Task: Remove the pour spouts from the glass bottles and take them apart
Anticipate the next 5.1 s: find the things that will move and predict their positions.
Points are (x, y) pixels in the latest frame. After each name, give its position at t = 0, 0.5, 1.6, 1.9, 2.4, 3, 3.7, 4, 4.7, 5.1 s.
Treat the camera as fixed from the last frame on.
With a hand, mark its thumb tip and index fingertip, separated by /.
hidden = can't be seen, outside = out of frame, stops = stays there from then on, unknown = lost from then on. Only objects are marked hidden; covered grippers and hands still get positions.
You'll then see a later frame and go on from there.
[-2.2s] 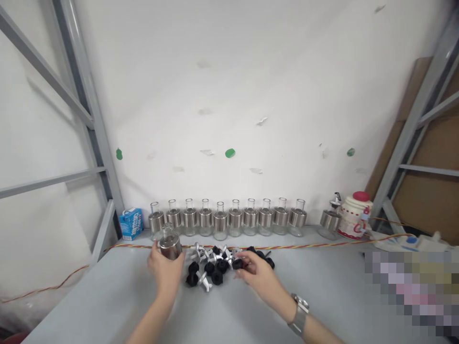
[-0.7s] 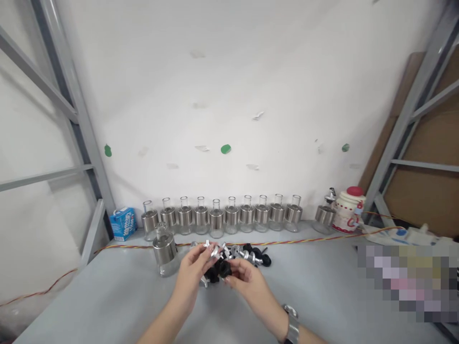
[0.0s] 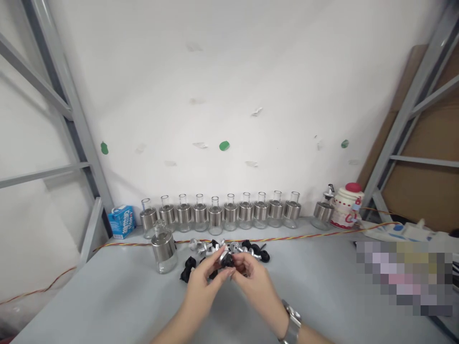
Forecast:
black spout stopper: (228, 261) (222, 266) (231, 280) (229, 279) (229, 283) (231, 281) (229, 279) (228, 278) stops
silver pour spout: (224, 257) (217, 260) hidden hidden hidden (231, 275) hidden hidden hidden hidden
left hand: (229, 269)/(226, 246) (217, 259)/(223, 251) (227, 274)/(230, 280) (225, 271)/(228, 278) (226, 275)/(225, 289) (232, 283)/(234, 280) (229, 266)/(228, 268) (225, 266)/(227, 269) (228, 267)/(226, 278) (226, 261)/(221, 275)
right hand: (228, 267)/(230, 259) (224, 274)/(231, 270) (235, 292)/(232, 290) (230, 295)/(230, 291) (228, 297)/(231, 291) (229, 300)/(236, 292) (223, 300)/(220, 292) (222, 296)/(223, 290) (225, 289)/(225, 291) (220, 288)/(221, 291)

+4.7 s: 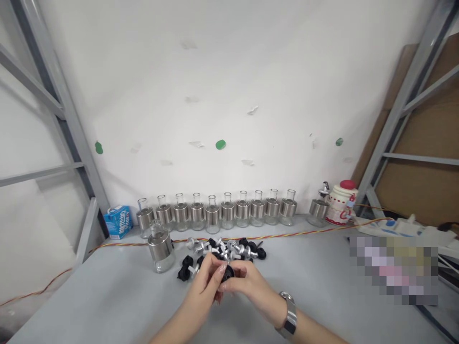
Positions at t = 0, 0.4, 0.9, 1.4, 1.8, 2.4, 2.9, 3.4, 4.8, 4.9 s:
black spout stopper: (227, 273) (224, 273) (219, 266) (222, 269) (226, 278) (230, 270) (224, 264) (214, 263) hidden hidden
silver pour spout: hidden hidden (221, 274) (223, 278) (224, 273) (226, 264) (225, 274) (219, 266) (211, 261) (212, 262)
left hand: (224, 264)/(222, 275) (222, 259)/(217, 273) (216, 255)/(217, 267) (220, 257)/(218, 272) (221, 268)/(222, 281) (220, 275)/(215, 263) (220, 255)/(223, 280) (211, 249)/(222, 287) (221, 260)/(218, 255) (222, 261)/(220, 255)
right hand: (221, 287)/(221, 288) (216, 285)/(218, 288) (227, 256)/(230, 277) (228, 257)/(224, 272) (229, 264)/(226, 279) (234, 258)/(231, 270) (231, 253)/(229, 278) (221, 275)/(223, 283) (241, 266)/(237, 268) (241, 266)/(237, 267)

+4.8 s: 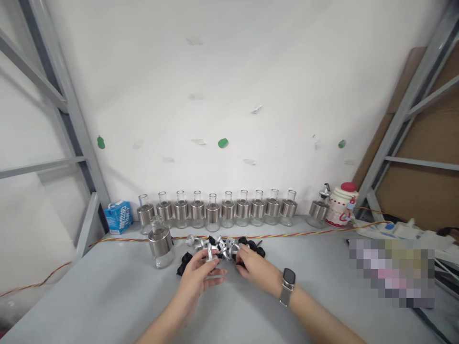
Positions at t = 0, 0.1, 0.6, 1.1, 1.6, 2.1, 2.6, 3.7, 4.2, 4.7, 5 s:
black spout stopper: hidden hidden hidden hidden hidden (219, 290) (221, 294) hidden (209, 274) stops
silver pour spout: (211, 258) (212, 259) (213, 260) (213, 261) (214, 263) (221, 279) (222, 283) (214, 264) (212, 267) (211, 267) (212, 271)
small black spout cap: hidden hidden (238, 247) (238, 249) (239, 249) (228, 256) (225, 259) hidden hidden (239, 259) (232, 266)
left hand: (220, 257)/(217, 253) (222, 259)/(219, 253) (223, 261)/(220, 255) (224, 262)/(221, 257) (219, 254)/(219, 260) (215, 252)/(227, 281) (214, 254)/(230, 287) (227, 260)/(221, 262) (225, 266)/(219, 268) (222, 265)/(219, 268) (232, 271)/(227, 266)
right hand: (240, 265)/(236, 266) (240, 264)/(236, 265) (236, 244)/(241, 250) (239, 246)/(239, 248) (241, 246)/(240, 243) (231, 254)/(234, 258) (227, 258)/(230, 258) (241, 266)/(241, 261) (243, 262)/(239, 260) (240, 258)/(244, 258) (239, 264)/(239, 263)

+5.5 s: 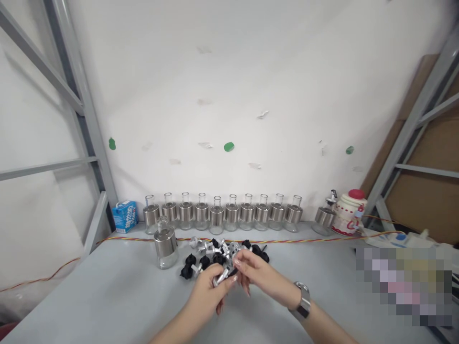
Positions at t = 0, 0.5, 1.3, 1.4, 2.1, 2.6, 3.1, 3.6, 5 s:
black spout stopper: hidden hidden hidden hidden hidden (221, 307) (221, 305) hidden (224, 270)
silver pour spout: (220, 278) (220, 279) (226, 291) (226, 292) (229, 286) (228, 299) (227, 297) (224, 284) (230, 267)
small black spout cap: (233, 272) (233, 278) (233, 286) (234, 286) (235, 282) (236, 282) (235, 280) (232, 265) hidden
left hand: (236, 276)/(229, 284) (242, 290)/(227, 281) (241, 291)/(242, 288) (243, 293)/(243, 290) (238, 283)/(240, 296) (232, 276)/(238, 297) (231, 273)/(236, 294) (228, 266)/(234, 284) (227, 286)/(223, 241)
right hand: (236, 262)/(237, 268) (236, 268)/(243, 278) (236, 273)/(243, 281) (235, 273)/(241, 284) (235, 271)/(240, 277) (239, 265)/(240, 264) (236, 268)/(237, 264) (240, 249)/(234, 257) (225, 276)/(226, 266)

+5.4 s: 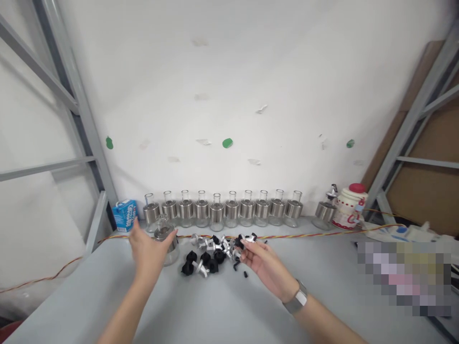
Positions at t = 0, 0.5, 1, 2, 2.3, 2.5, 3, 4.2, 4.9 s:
glass bottle with steel sleeve: (166, 243) (195, 247) (231, 275) (233, 279) (232, 282) (232, 282) (234, 275) (310, 214) (313, 213)
black spout stopper: (240, 243) (246, 239) (242, 239) (233, 255) (233, 259) (235, 258) (238, 257) hidden hidden
silver pour spout: (247, 242) (245, 238) (243, 233) (224, 251) (224, 255) (225, 253) (236, 248) (316, 194) (319, 194)
small black spout cap: hidden hidden (247, 223) hidden hidden hidden (236, 235) (317, 186) (321, 186)
left hand: (175, 227)/(136, 217) (202, 242)/(190, 224) (239, 290)/(226, 253) (243, 295)/(228, 255) (245, 301)/(230, 258) (242, 298)/(229, 255) (240, 309)/(233, 256) (236, 287)/(239, 261) (235, 283)/(238, 262)
right hand: (247, 241)/(243, 244) (251, 233)/(244, 242) (246, 236)/(249, 250) (236, 261)/(257, 260) (236, 263)/(257, 265) (238, 264)/(249, 270) (232, 289)/(229, 256) (311, 210)/(319, 203) (288, 204)/(300, 199)

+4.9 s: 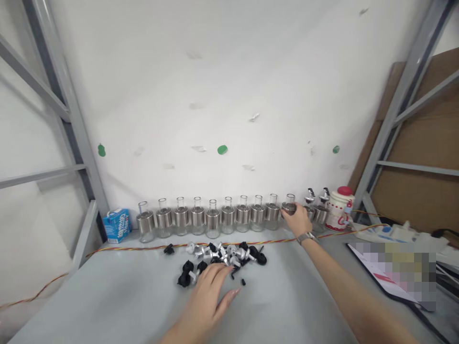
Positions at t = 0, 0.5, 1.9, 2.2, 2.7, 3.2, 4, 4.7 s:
glass bottle with steel sleeve: (288, 211) (250, 260) (213, 264) (208, 256) stops
black spout stopper: (262, 259) hidden (256, 251) (241, 263) (231, 281) (229, 285) (222, 266) (226, 278)
silver pour spout: hidden hidden hidden hidden hidden (247, 252) (243, 261) (237, 281)
left hand: (233, 292)/(236, 270) (236, 295)/(225, 256) (218, 273)/(203, 246) (225, 280)/(227, 257) (237, 291)/(234, 265) (240, 285)/(232, 282) (226, 273)/(225, 256) (231, 288)/(231, 272)
right hand: (283, 208)/(293, 203) (244, 277)/(245, 241) (255, 253)/(259, 244) (245, 255)/(242, 263) (248, 251)/(243, 247) (249, 258)/(249, 254) (245, 265)/(245, 257) (246, 294)/(243, 282)

